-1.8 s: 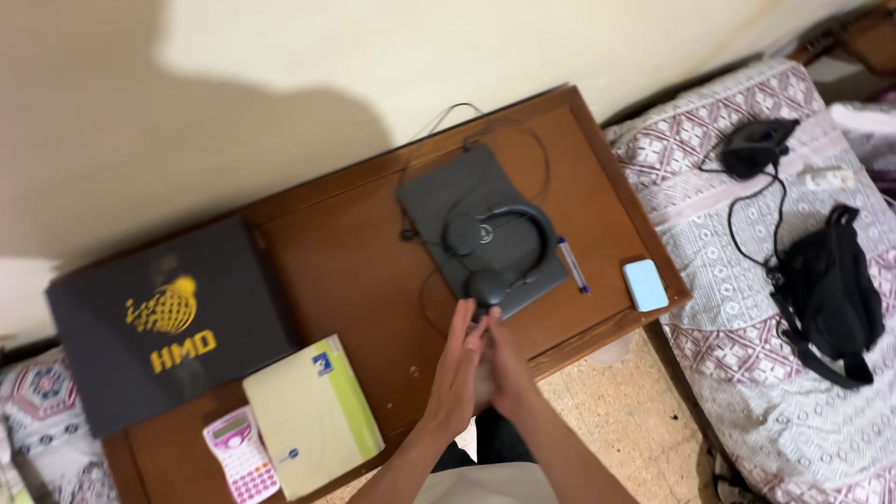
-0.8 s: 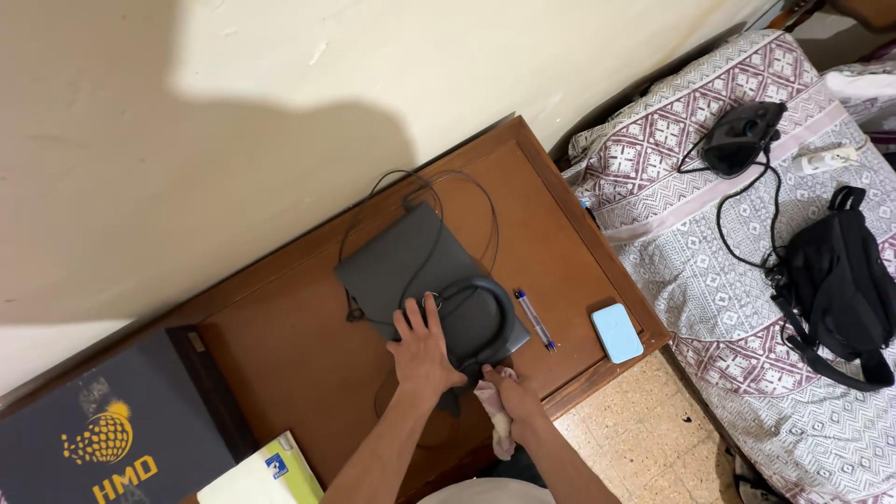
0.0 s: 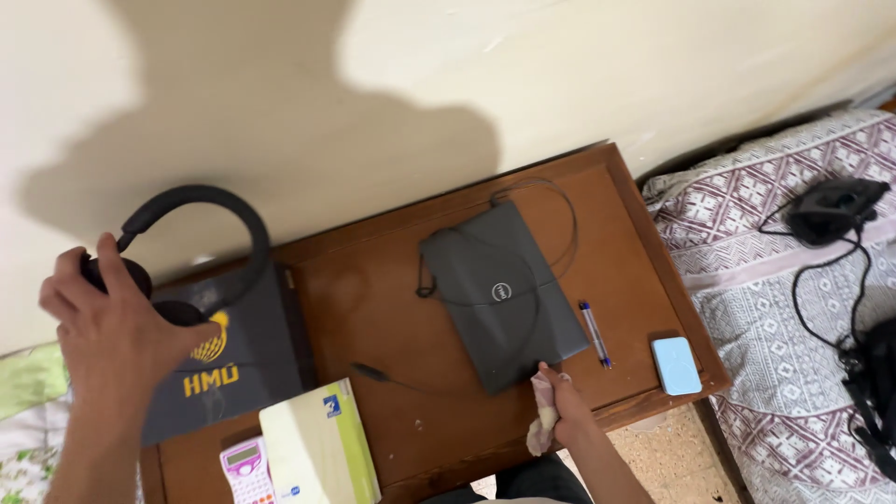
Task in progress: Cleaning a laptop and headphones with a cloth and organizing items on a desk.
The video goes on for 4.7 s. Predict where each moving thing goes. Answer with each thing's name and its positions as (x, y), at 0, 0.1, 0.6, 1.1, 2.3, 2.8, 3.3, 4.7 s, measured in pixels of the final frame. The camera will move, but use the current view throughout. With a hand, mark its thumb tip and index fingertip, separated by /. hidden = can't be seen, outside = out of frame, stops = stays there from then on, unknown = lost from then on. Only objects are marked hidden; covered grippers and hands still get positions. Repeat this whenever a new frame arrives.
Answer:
black Dell laptop: (501, 293) (501, 293) (501, 293) (501, 293) (498, 295) (503, 305) (481, 312) (466, 308)
black wired headphones: (179, 259) (178, 278) (221, 333) stops
small pale pink cloth: (542, 413) (542, 409) (551, 415) (574, 382) (573, 416) (594, 415) (565, 423) (461, 338)
left hand: (209, 327)/(101, 240) (208, 333)/(111, 257) (337, 314)/(307, 280) (505, 320)/(495, 316) (446, 282)/(439, 270) (457, 245)/(441, 234) (415, 275)/(396, 272) (401, 340)/(380, 333)
right hand: (544, 366)/(543, 374) (542, 363)/(543, 374) (552, 369)/(546, 374) (569, 370)/(593, 360) (538, 363)/(540, 368) (542, 368)/(547, 371) (541, 357)/(547, 348) (451, 352)/(454, 330)

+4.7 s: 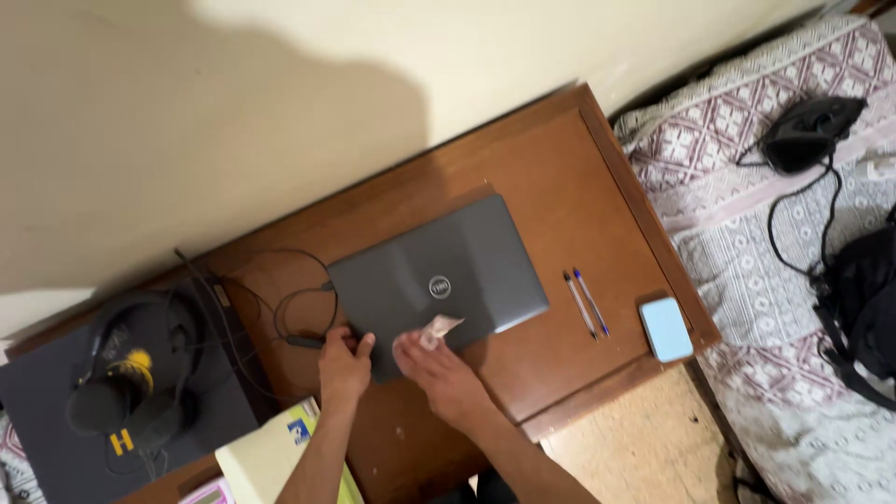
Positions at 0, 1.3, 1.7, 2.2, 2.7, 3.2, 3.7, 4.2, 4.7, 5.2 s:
black Dell laptop: (438, 287) (439, 273) (442, 272) (468, 271) (463, 285) (446, 278) (441, 279) stops
small pale pink cloth: (434, 333) (523, 329) (545, 305) (473, 325) (562, 220) (555, 274) (543, 298) (536, 348) (538, 365) (512, 350)
left hand: (369, 334)/(345, 328) (376, 327)/(363, 334) (368, 311)/(370, 345) (395, 317)/(408, 358) (405, 335)/(429, 366) (380, 326)/(385, 358) (386, 332)/(363, 335) (381, 343)/(369, 353) (371, 338)/(369, 364) (362, 331)/(361, 352)
right hand: (424, 350)/(424, 325) (533, 309)/(528, 311) (561, 276)/(551, 276) (475, 323)/(464, 302) (552, 215)/(560, 193) (549, 235)/(554, 242) (537, 270)/(544, 262) (535, 334)/(552, 302) (534, 347)/(555, 301) (510, 351)/(510, 321)

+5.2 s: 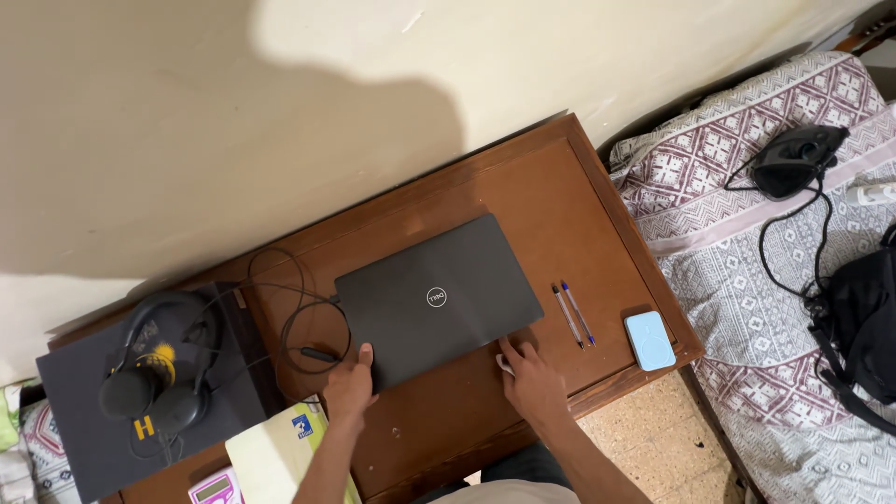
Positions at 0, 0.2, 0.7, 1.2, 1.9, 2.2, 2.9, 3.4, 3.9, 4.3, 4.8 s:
black Dell laptop: (437, 300) (436, 293) (417, 267) (409, 260) (407, 254) (394, 251) (391, 256) (389, 249) (377, 250) (388, 255) (396, 247)
small pale pink cloth: (505, 364) (507, 361) (512, 368) (482, 334) (380, 359) (413, 328) (388, 334) (454, 296) (444, 241) (432, 234) (419, 225)
left hand: (364, 344)/(364, 365) (345, 323)/(342, 348) (283, 230)/(298, 246) (292, 215)/(290, 203) (289, 209)/(286, 197) (283, 205)/(280, 191) (294, 207)/(292, 195) (289, 204)/(290, 190) (286, 205)/(287, 192) (298, 207)/(296, 193) (298, 203)/(297, 190)
right hand: (504, 365)/(504, 336) (504, 364)/(500, 332) (514, 369)/(505, 333) (491, 322)/(486, 296) (395, 376)/(383, 341) (428, 345)/(413, 319) (370, 343)/(351, 336) (428, 278)/(419, 270) (439, 249)/(440, 226) (325, 349)/(300, 332) (430, 227)/(433, 220)

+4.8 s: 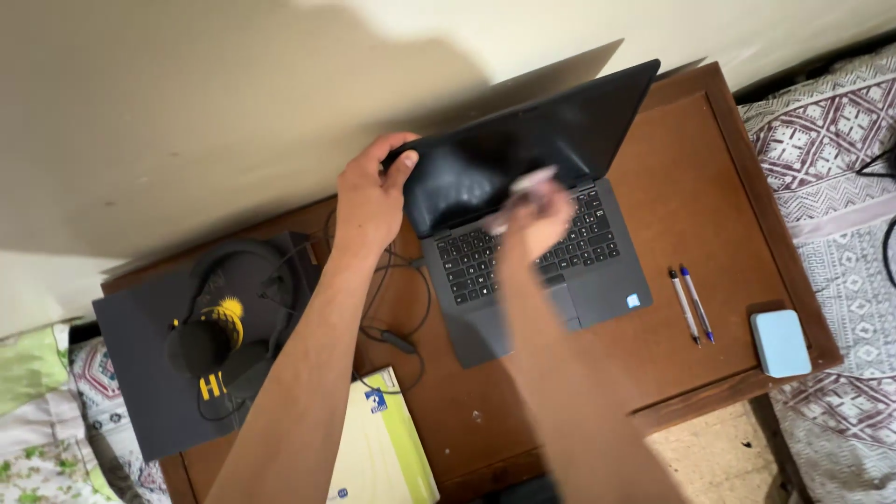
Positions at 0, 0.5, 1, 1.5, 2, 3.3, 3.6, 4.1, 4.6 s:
black Dell laptop: (521, 217) (523, 221) (518, 227) (538, 214) (527, 217) (521, 205) (515, 220) (561, 238) (538, 260)
small pale pink cloth: (524, 193) (587, 157) (559, 138) (454, 159) (605, 140) (409, 245) (550, 173) (510, 274) (690, 195)
left hand: (413, 154)/(412, 138) (413, 157)/(412, 143) (417, 158)/(415, 143) (404, 162)/(405, 143) (408, 175)/(410, 157) (391, 173)/(396, 157) (393, 178)/(395, 162) (438, 250)/(436, 235) (480, 319)/(457, 293)
right hand: (537, 197)/(541, 188) (592, 157)/(604, 144) (570, 142)/(571, 125) (477, 170)/(480, 135) (624, 128)/(634, 118) (425, 233)/(431, 225) (570, 160)/(567, 164) (540, 249)/(530, 238) (661, 208)/(651, 192)

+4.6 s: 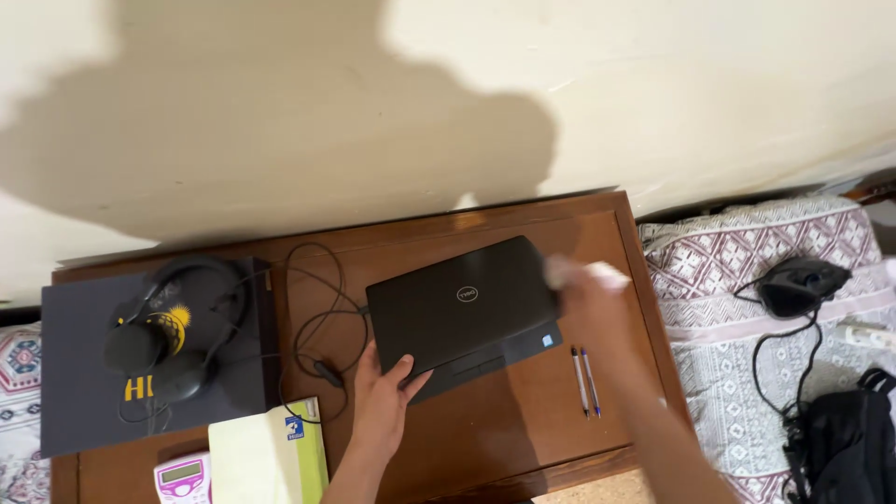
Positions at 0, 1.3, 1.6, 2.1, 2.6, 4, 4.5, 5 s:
black Dell laptop: (465, 311) (422, 317) (388, 319) (410, 324) (408, 329) (486, 331) (481, 319) (470, 282)
small pale pink cloth: (588, 276) (346, 296) (338, 343) (386, 346) (509, 281) (522, 412) (514, 387) (512, 355)
left hand: (404, 356)/(390, 331) (402, 361)/(404, 342) (395, 396)/(397, 359) (362, 363)/(401, 357) (389, 381)/(402, 366) (396, 363)/(417, 332) (404, 279)/(400, 265) (393, 238)/(383, 231)
right hand: (566, 282)/(560, 268) (363, 334)/(353, 331) (355, 371)/(352, 372) (415, 359)/(408, 344) (543, 295)/(525, 271) (534, 390)/(553, 362) (533, 364)/(556, 342) (533, 340)/(553, 323)

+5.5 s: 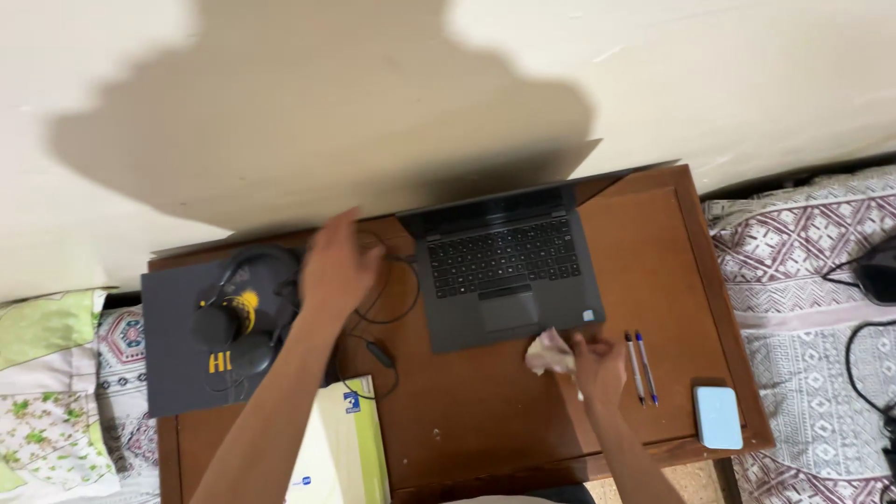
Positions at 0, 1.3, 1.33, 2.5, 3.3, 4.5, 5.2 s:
black wired headphones: (245, 315) (121, 393) (169, 396) (484, 373) (454, 388) (498, 400) (507, 425)
small pale pink cloth: (550, 353) (406, 495) outside (527, 500) (517, 444) (589, 445) (559, 446)
left hand: (374, 253)/(349, 210) outside outside/(7, 483) (436, 420)/(475, 381) (441, 376)/(471, 387) outside outside
right hand: (573, 339)/(596, 336) outside/(402, 340) outside/(393, 343) (542, 430)/(525, 423) outside/(474, 485) (566, 442)/(564, 425) (556, 416)/(514, 433)

